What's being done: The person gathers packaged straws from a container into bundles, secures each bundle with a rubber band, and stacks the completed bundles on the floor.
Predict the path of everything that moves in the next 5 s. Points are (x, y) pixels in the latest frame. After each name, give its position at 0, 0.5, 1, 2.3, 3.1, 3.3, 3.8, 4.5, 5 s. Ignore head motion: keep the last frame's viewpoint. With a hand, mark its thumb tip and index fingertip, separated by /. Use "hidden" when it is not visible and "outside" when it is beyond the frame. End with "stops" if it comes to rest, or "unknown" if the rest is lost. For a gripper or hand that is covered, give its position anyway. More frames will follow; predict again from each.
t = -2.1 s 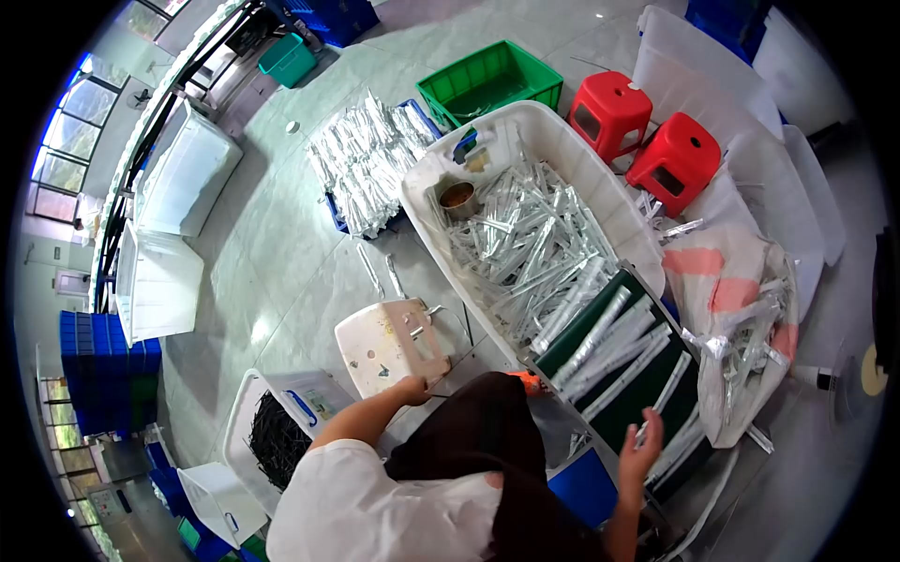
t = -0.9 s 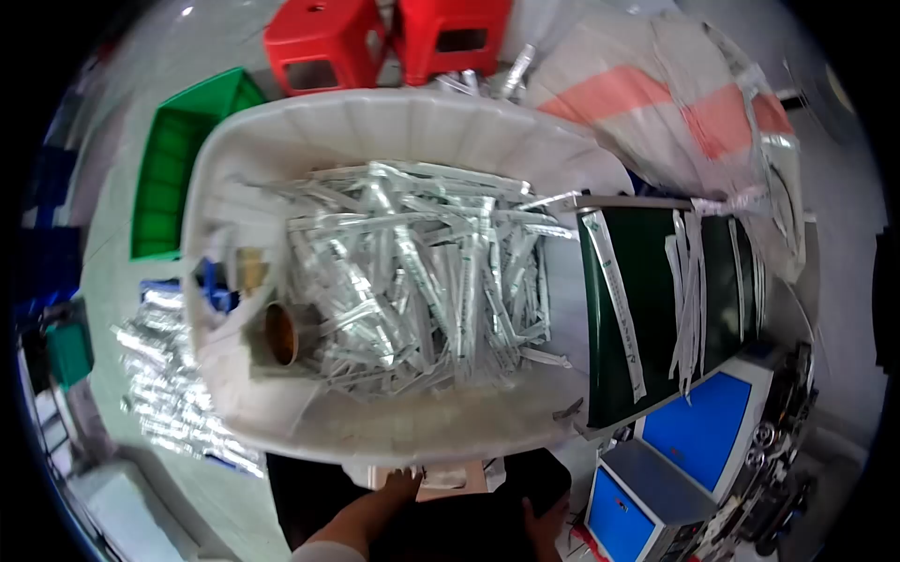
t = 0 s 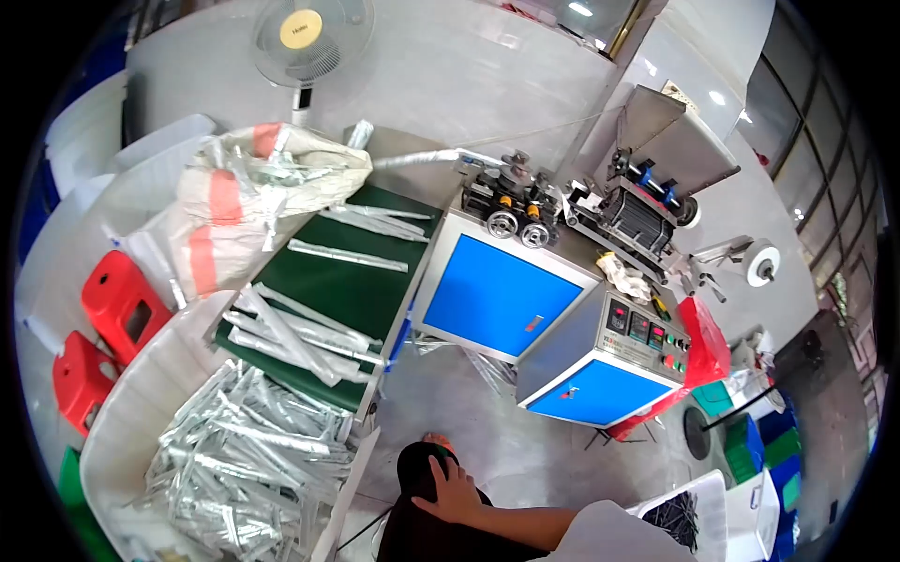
metal bowl of rubber bands: outside outside outside outside (233, 541) (237, 540) (239, 559) stops
bundle of silver-wrapped straws: hidden hidden (248, 484) (263, 478) (272, 516) (275, 514) outside outside outside
left hand: (372, 546)/(364, 543) outside outside (225, 557)/(205, 555) (261, 541)/(256, 535) (266, 543)/(258, 538) outside/(275, 543) outside outside
right hand: (416, 499)/(434, 457) (413, 521)/(422, 475) (272, 534)/(267, 476) (269, 497)/(273, 469) (262, 502)/(256, 520) (269, 507)/(261, 522) outside/(276, 551) (268, 507)/(251, 501) (222, 437)/(217, 406)

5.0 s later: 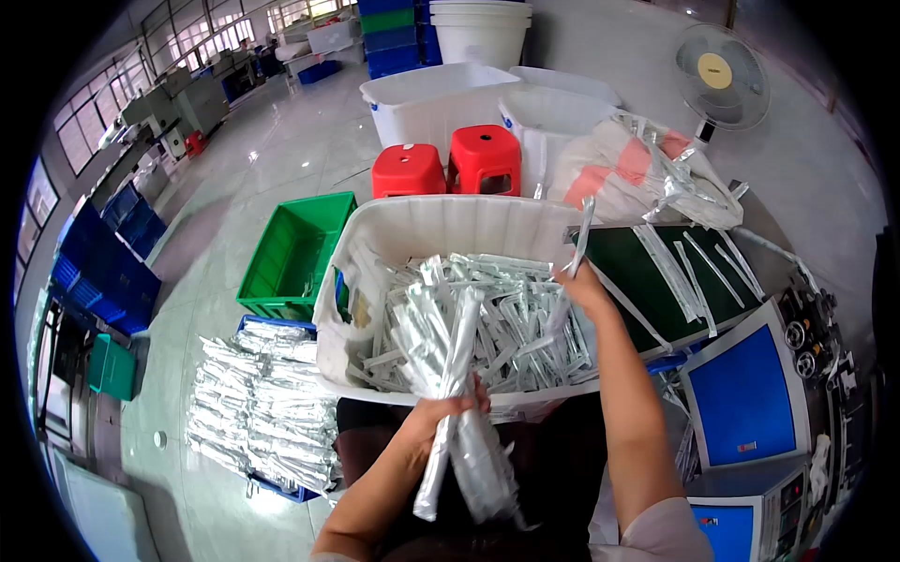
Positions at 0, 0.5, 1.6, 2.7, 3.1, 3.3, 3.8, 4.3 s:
bundle of silver-wrapped straws: (453, 400) (484, 386) (515, 406) (610, 391) (588, 404) (591, 411) (568, 421) (512, 407)
empty silver wrapper strip: hidden (461, 477) (450, 485) (377, 415) (364, 452) (364, 452) (364, 452) hidden
left hand: (471, 402)/(479, 381) (485, 385)/(499, 363) (470, 429)/(473, 421) (366, 431)/(359, 435) (517, 441)/(504, 431) (513, 426)/(514, 418) (495, 453)/(489, 449) (514, 456)/(505, 420)
right hand: (553, 273)/(564, 258) (487, 458)/(465, 430) (504, 462)/(489, 438) (597, 445)/(588, 391) (575, 471)/(562, 421) (566, 460)/(561, 435) (545, 468)/(539, 439) (488, 485)/(501, 440)

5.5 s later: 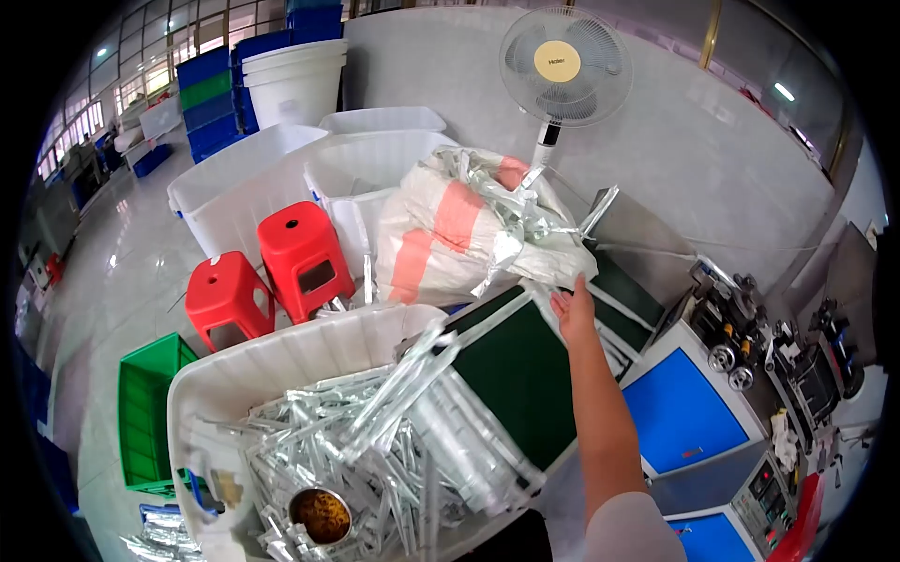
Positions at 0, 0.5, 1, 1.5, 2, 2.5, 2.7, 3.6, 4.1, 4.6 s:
a few silver-wrapped straws: hidden hidden hidden hidden hidden hidden hidden (397, 521) outside outside

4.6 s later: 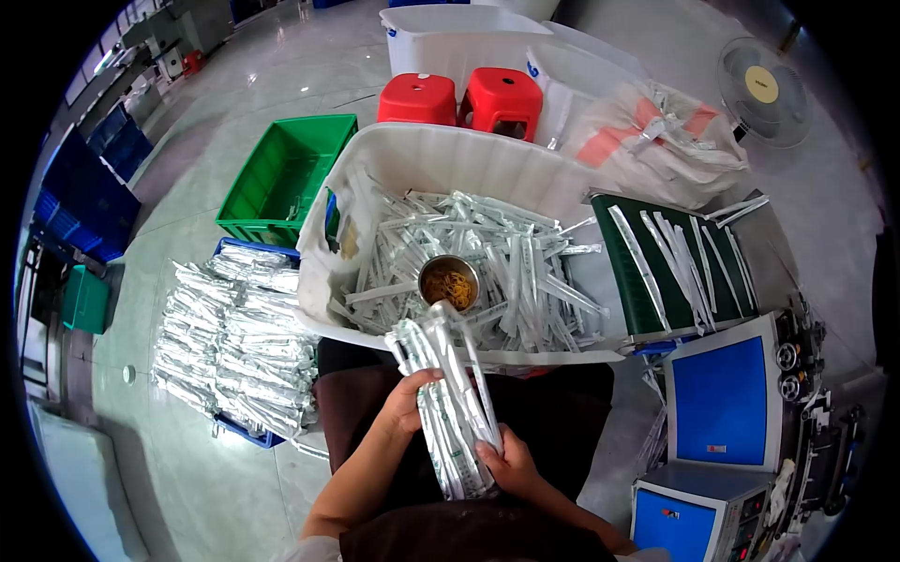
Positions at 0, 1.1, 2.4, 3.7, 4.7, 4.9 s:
bundle of silver-wrapped straws: (444, 405) (478, 399) (467, 394) (464, 402) stops
left hand: (437, 375)/(463, 367) (462, 421)/(501, 393) (498, 385)/(483, 358) (442, 366)/(501, 360) (493, 398)/(511, 367) (502, 402)/(513, 375)
right hand: (483, 442)/(485, 434) (502, 283)/(501, 268) (465, 454)/(461, 395) (473, 379)/(491, 365) (470, 315)/(475, 294) (454, 342)/(454, 310)

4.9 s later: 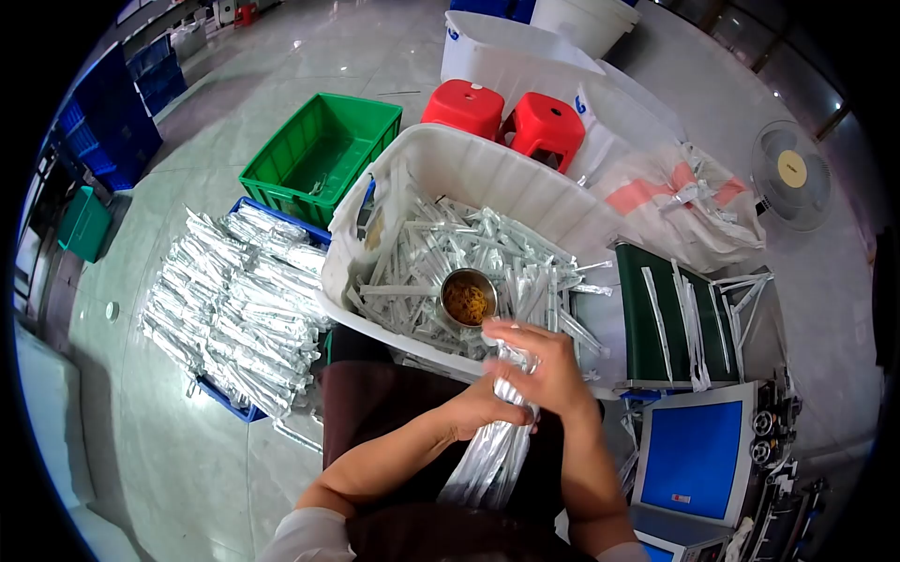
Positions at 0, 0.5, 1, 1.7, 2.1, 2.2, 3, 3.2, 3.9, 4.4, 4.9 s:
bundle of silver-wrapped straws: (498, 421) (444, 382) (444, 369) (482, 398) (501, 419) (500, 422) (479, 427) (505, 445) (446, 384) (219, 204) (238, 245)
left hand: (525, 421)/(536, 398) (461, 380)/(474, 369) (447, 359)/(457, 347) (495, 385)/(497, 362) (521, 415)/(524, 383) (517, 414)/(519, 385) (496, 444)/(515, 426) (531, 460)/(544, 437) (455, 470)/(463, 419) (236, 204)/(213, 214) (241, 235)/(221, 235)
right hand: (503, 360)/(505, 329) (455, 301)/(445, 316) (459, 309)/(459, 314) (505, 374)/(511, 373) (525, 392)/(533, 390) (530, 391)/(537, 389) (546, 381)/(539, 339) (537, 422)/(514, 369) (438, 388)/(430, 358) (359, 354)/(387, 316) (361, 348)/(381, 312)

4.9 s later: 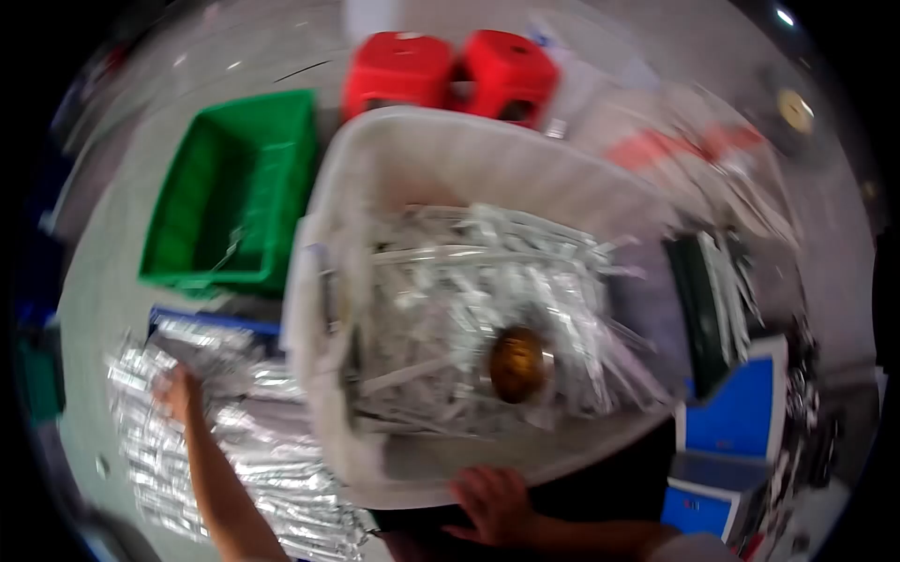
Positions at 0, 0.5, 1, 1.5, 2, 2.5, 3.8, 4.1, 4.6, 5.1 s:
bundle of silver-wrapped straws: hidden (604, 318) (583, 313) (629, 295) (760, 462) (744, 475) (650, 533) (669, 532) (598, 534) (568, 503)
small bunch of silver-wrapped straws: hidden hidden hidden hidden hidden hidden (793, 331) (793, 331) (793, 331) (660, 269)
left hand: (178, 364)/(157, 374) (424, 524)/(392, 522) (456, 498)/(427, 478) (468, 503)/(448, 492) (767, 477)/(764, 376) (754, 500)/(748, 450) (673, 521)/(680, 487) (677, 519)/(671, 488) (607, 548)/(609, 488) (556, 520)/(566, 496)
right hand: (451, 526)/(457, 480) (575, 347)/(619, 309) (579, 347)/(612, 315) (620, 335)/(637, 318) (741, 493)/(777, 446) (715, 542)/(720, 466) (669, 466)/(655, 457) (704, 480)/(696, 441) outside (621, 248)/(622, 249)

